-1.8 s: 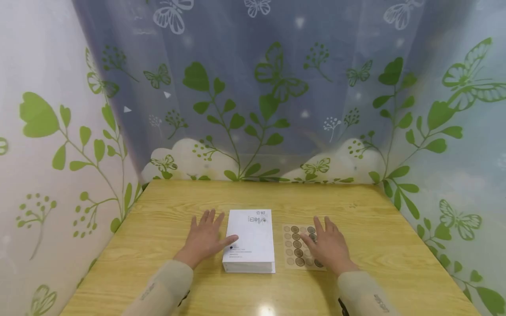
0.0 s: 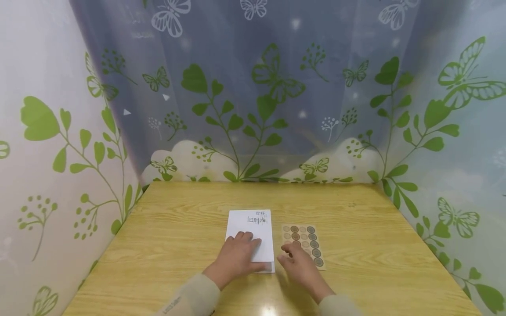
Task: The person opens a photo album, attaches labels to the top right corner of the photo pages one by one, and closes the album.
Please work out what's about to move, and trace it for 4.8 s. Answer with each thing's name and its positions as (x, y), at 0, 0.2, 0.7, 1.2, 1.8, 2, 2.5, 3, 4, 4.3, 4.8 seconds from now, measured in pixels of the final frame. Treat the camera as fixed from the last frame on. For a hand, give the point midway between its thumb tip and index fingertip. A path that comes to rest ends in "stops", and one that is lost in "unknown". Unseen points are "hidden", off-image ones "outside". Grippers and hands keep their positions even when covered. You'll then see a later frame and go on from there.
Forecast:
white photo album: (251, 237) (251, 236) (250, 236) (250, 235) (249, 237) (249, 237) (247, 238) (242, 237) (228, 237) (226, 238) (222, 239)
left hand: (263, 248) (261, 248) (259, 245) (256, 241) (249, 234) (244, 232) (235, 228) (216, 222) (183, 225) (178, 228) (171, 237)
right hand: (278, 247) (275, 248) (268, 249) (265, 251) (264, 253) (264, 253) (265, 253) (265, 253) (261, 251) stops

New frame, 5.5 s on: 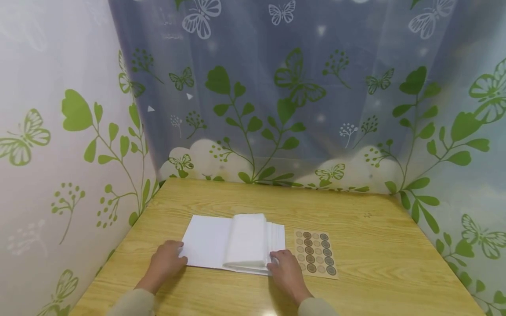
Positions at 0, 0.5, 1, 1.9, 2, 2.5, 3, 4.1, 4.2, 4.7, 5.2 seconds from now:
left hand: (188, 246) (224, 236) (247, 242) (254, 247) (254, 247) (255, 248) (255, 249) (249, 236) stops
right hand: (269, 253) (272, 253) (272, 251) (270, 252) (270, 252) (269, 253) (269, 253) (263, 252) (263, 253) (265, 251) (263, 244)

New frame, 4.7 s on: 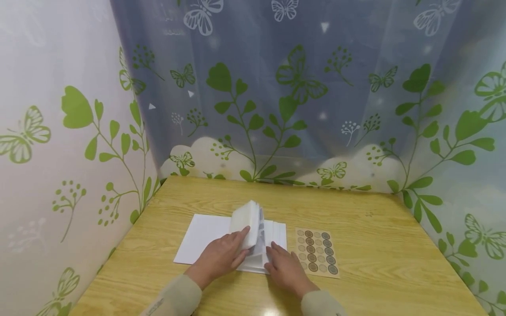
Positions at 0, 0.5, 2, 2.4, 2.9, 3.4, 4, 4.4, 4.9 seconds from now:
white photo album: (236, 237) (235, 238) (236, 238) (237, 239) (240, 240) (247, 240) (251, 245) (256, 249) (261, 252)
sheet of round brown stickers: (317, 252) (317, 252) (317, 252) (317, 252) (317, 252) (317, 252) (326, 254) (332, 256) (339, 257)
left hand: (249, 235) (247, 234) (246, 234) (242, 230) (233, 225) (217, 224) (215, 233) (215, 243) (219, 253)
right hand: (266, 249) (265, 243) (263, 241) (260, 252) (266, 254) (272, 254) (279, 257) (285, 260) (292, 263)

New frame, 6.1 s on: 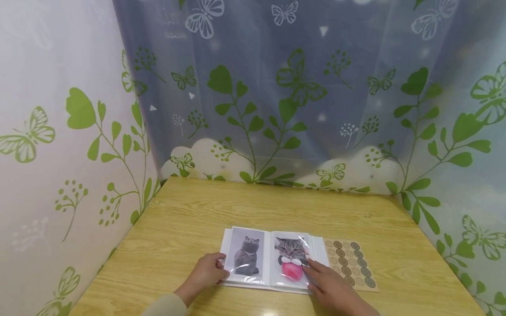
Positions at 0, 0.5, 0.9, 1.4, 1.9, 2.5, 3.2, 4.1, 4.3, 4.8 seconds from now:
sheet of round brown stickers: (350, 263) (350, 263) (350, 263) (350, 263) (350, 263) (348, 262) (348, 258) (344, 243) (337, 241) (319, 239)
left hand: (228, 260) (227, 248) (245, 234) (290, 234) (326, 251) (330, 258) (337, 257) (322, 233) (313, 220) (298, 214)
right hand: (304, 270) (308, 265) (334, 250) (354, 247) (358, 250) (360, 257) (354, 251) (350, 232) (345, 230) (331, 224)

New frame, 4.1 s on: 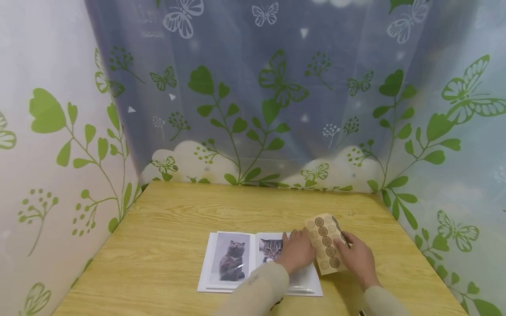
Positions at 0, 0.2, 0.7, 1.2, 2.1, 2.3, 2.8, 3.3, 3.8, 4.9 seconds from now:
sheet of round brown stickers: (326, 243) (319, 241) (302, 240) (290, 233) (262, 224) (262, 225) (259, 227) (261, 227) (261, 226) (263, 230)
left hand: (307, 232) (298, 220) (283, 215) (272, 214) (247, 216) (246, 220) (250, 229) (252, 233) (253, 234) (253, 237)
right hand: (334, 231) (329, 229) (316, 223) (311, 219) (288, 223) (280, 225) (264, 231) (259, 233) (255, 235) (254, 239)

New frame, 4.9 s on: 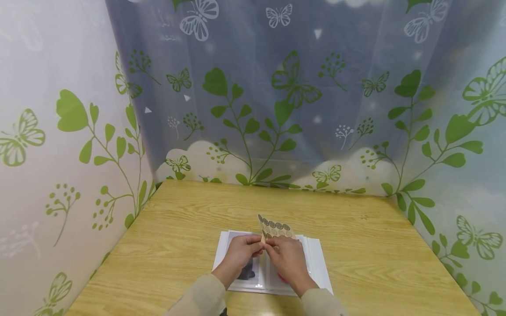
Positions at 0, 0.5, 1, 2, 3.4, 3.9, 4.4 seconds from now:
sheet of round brown stickers: (275, 229) (277, 229) (278, 230) (277, 229) (273, 227) (268, 221) (265, 216)
round tan sticker: hidden hidden hidden (271, 240) (300, 240) (300, 242) (295, 244)
left hand: (264, 237) (264, 238) (265, 240) (263, 237) (254, 225) (252, 217) (247, 214)
right hand: (264, 239) (263, 240) (265, 241) (272, 237) (299, 235) (302, 238) (298, 239)

